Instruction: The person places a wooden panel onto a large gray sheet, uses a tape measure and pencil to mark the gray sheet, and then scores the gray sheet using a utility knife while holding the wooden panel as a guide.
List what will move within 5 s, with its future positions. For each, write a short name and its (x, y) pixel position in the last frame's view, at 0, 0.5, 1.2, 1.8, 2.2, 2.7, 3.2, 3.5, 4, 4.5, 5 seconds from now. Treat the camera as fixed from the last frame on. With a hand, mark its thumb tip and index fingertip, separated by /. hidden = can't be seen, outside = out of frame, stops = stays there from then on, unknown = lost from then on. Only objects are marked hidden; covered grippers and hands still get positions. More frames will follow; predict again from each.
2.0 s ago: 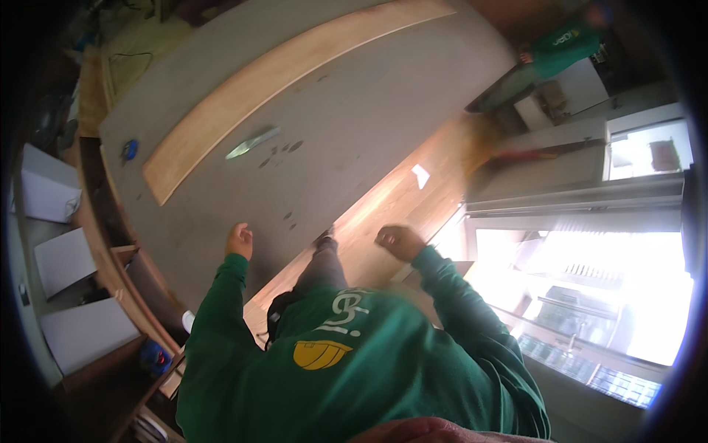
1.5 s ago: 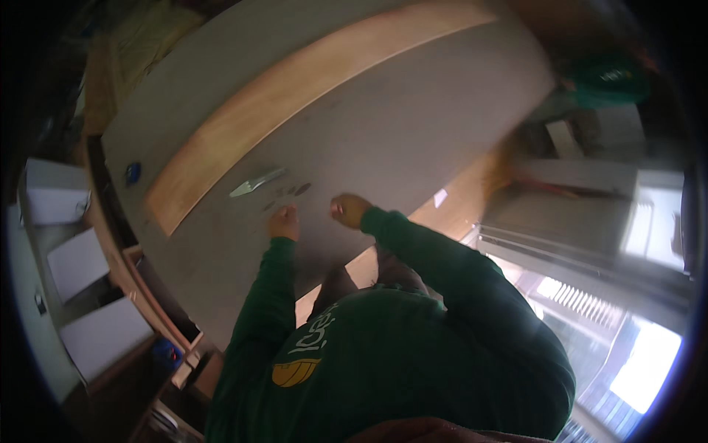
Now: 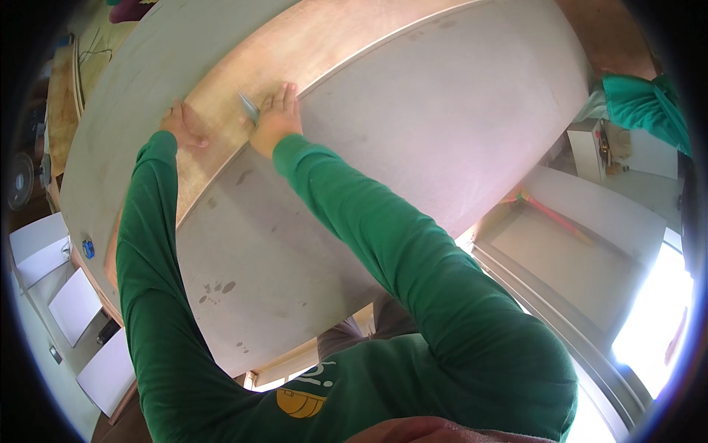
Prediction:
long wooden panel: (271, 61) (266, 62) (284, 59) (353, 106) (413, 164) (418, 202) (430, 209) (322, 284) (267, 330) (243, 335) (238, 334)
silver knife: (252, 111) (248, 110) (368, 107) (450, 160) (460, 173) (479, 205) (490, 198) (503, 195) (258, 280) (248, 287) (243, 282)
left hand: (201, 142)/(174, 98) (191, 144)/(169, 106) (179, 141)/(158, 152) (187, 242)/(165, 267) (249, 274)/(228, 289) (294, 252)/(274, 261) (311, 250)/(293, 250) (283, 284)/(266, 277) (281, 335)/(300, 333) (281, 333)/(297, 334) (276, 337)/(290, 335)
right hand: (243, 116)/(274, 90) (240, 117)/(272, 90) (346, 108)/(346, 106) (441, 153)/(417, 152) (442, 163)/(427, 164) (459, 199)/(454, 203) (471, 200)/(466, 200) (470, 203)/(471, 204) (281, 277)/(265, 258) (272, 288)/(254, 268) (266, 288)/(257, 266)

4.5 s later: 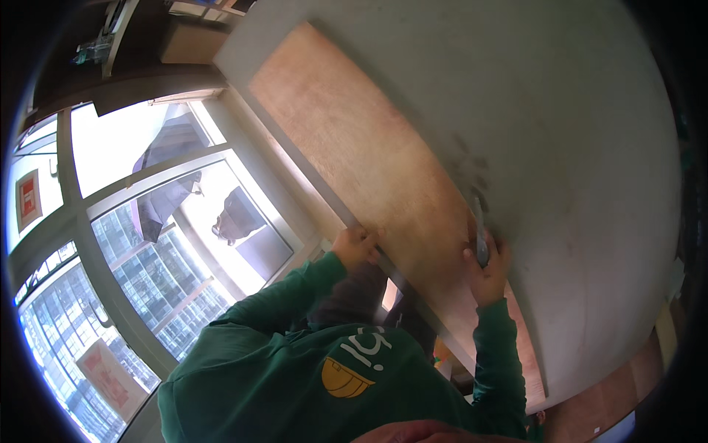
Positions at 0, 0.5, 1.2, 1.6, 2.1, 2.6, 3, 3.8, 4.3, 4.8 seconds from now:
long wooden panel: (423, 227) (422, 222) (423, 221) (424, 220) (422, 219) (424, 219) (424, 220) (480, 309) (509, 370) (521, 375)
silver knife: (480, 233) (492, 237) (493, 237) (495, 236) (501, 234) (501, 233) (501, 232) (529, 312) (497, 408) (500, 405)
left hand: (382, 231)/(375, 245) (382, 232)/(379, 244) (380, 234)/(381, 240) (378, 235)/(379, 240) (377, 236)/(378, 243) (376, 236)/(378, 243) (377, 237)/(377, 244) (395, 262)/(379, 269) (539, 369)/(542, 364) (541, 377)/(547, 372)
right hand: (467, 254)/(488, 230) (473, 252)/(491, 237) (474, 251)/(488, 236) (474, 248)/(487, 235) (478, 249)/(489, 232) (479, 249)/(489, 232) (479, 248)/(489, 232) (509, 316)/(506, 313) (503, 398)/(500, 394) (505, 399)/(504, 394)

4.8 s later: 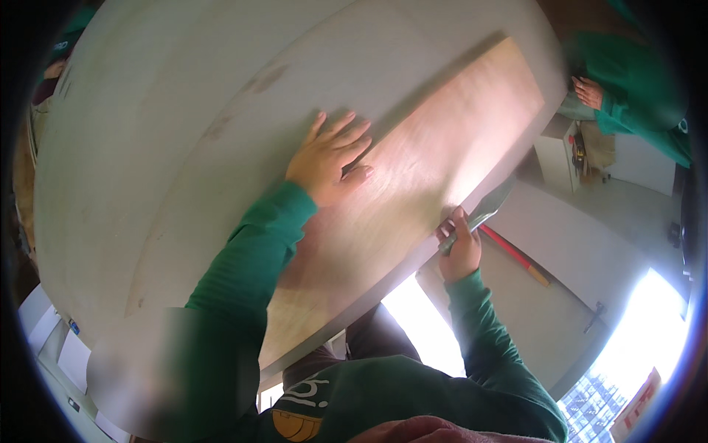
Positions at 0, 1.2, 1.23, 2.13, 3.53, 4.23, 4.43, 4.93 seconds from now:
long wooden panel: (360, 230) (380, 227) (380, 227) (382, 230) (259, 320) (247, 330) (248, 325) (274, 307)
silver knife: (476, 218) (477, 224) (477, 224) (480, 225) (172, 329) (150, 349) (147, 347) (188, 351)
left hand: (367, 170)/(366, 142) (357, 175)/(361, 153) (357, 174)/(360, 154) (363, 177)/(365, 155) (225, 393)/(227, 399) (220, 385)/(218, 393) (225, 381)/(221, 390) (198, 379)/(185, 384)
right hand: (459, 212)/(453, 208) (451, 231)/(447, 216) (452, 231)/(447, 216) (453, 235)/(452, 216) (176, 342)/(181, 329) (156, 360)/(163, 353) (155, 360)/(163, 355) (197, 370)/(198, 364)

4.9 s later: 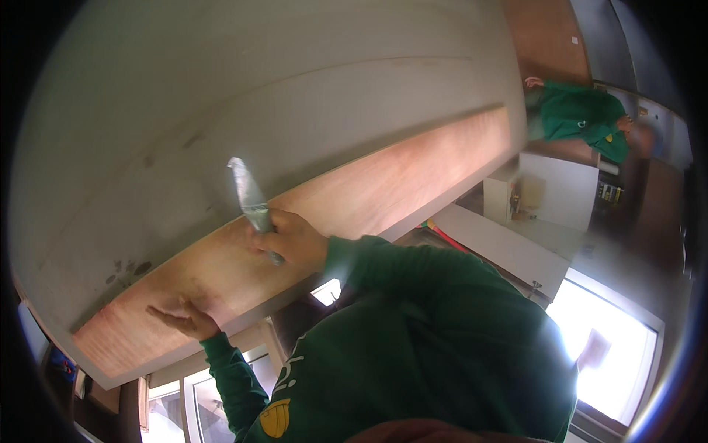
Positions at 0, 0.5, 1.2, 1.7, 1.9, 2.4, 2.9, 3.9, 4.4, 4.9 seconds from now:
long wooden panel: (265, 246) (350, 195) (350, 192) (309, 211) (207, 274) stops
silver knife: (254, 208) (452, 170) (462, 145) (439, 130) (438, 128) (443, 122) (371, 153) (272, 201) (201, 223) (183, 227)
left hand: (181, 297)/(149, 308) (377, 161)/(366, 137) (401, 153)/(385, 126) (401, 145)/(385, 121) (404, 146)/(390, 121) (404, 141)/(396, 113) (228, 211)/(200, 208) (149, 264)/(130, 282) stops
right hand: (255, 240)/(254, 235) (446, 178)/(440, 182) (456, 147)/(452, 150) (428, 133)/(422, 131) (429, 130)/(424, 131) (432, 122)/(432, 128) (352, 145)/(357, 148) (265, 218)/(272, 214) (209, 242)/(206, 235) (193, 251)/(196, 237)

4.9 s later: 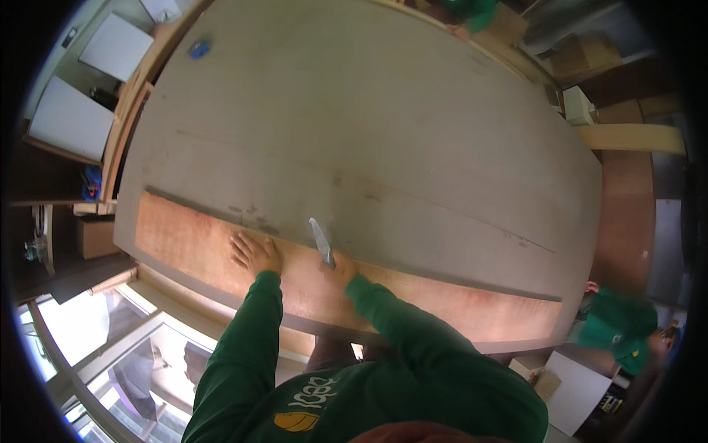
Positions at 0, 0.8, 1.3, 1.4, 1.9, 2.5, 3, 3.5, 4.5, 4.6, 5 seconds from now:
silver knife: (323, 244) (324, 243) (337, 249) (336, 242) (184, 193) (174, 195) (175, 196) (230, 217) (170, 194) stops
right hand: (318, 263)/(323, 257) (324, 265)/(329, 257) (327, 260)/(331, 259) (327, 254)/(330, 253) (190, 193)/(195, 193) (178, 196)/(183, 196) (179, 196)/(183, 197) (240, 224)/(245, 222) (177, 195)/(179, 195) stops

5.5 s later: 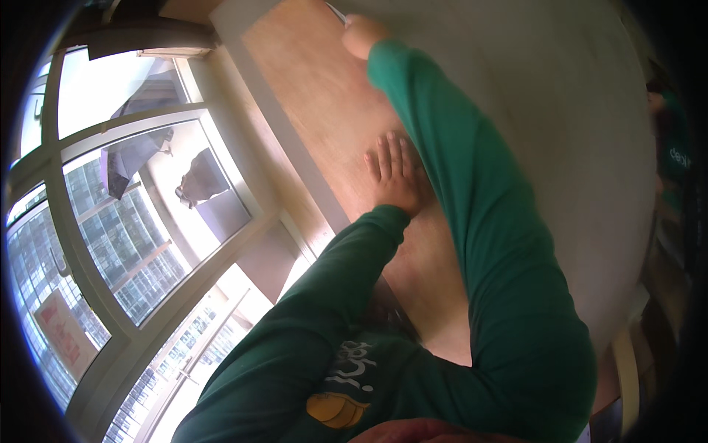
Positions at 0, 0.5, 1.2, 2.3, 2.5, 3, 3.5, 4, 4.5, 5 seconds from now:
silver knife: (341, 17) (461, 242) (343, 15) (411, 128) (463, 248) (476, 194) (341, 18) (342, 16) (339, 15) (419, 144)
right hand: (350, 31)/(347, 29) (462, 263)/(465, 245) (352, 26)/(352, 28) (417, 146)/(419, 145) (466, 266)/(466, 257) (480, 211)/(479, 193) (349, 22)/(350, 29) (348, 23)/(348, 28) (346, 24)/(347, 28) (425, 148)/(426, 146)

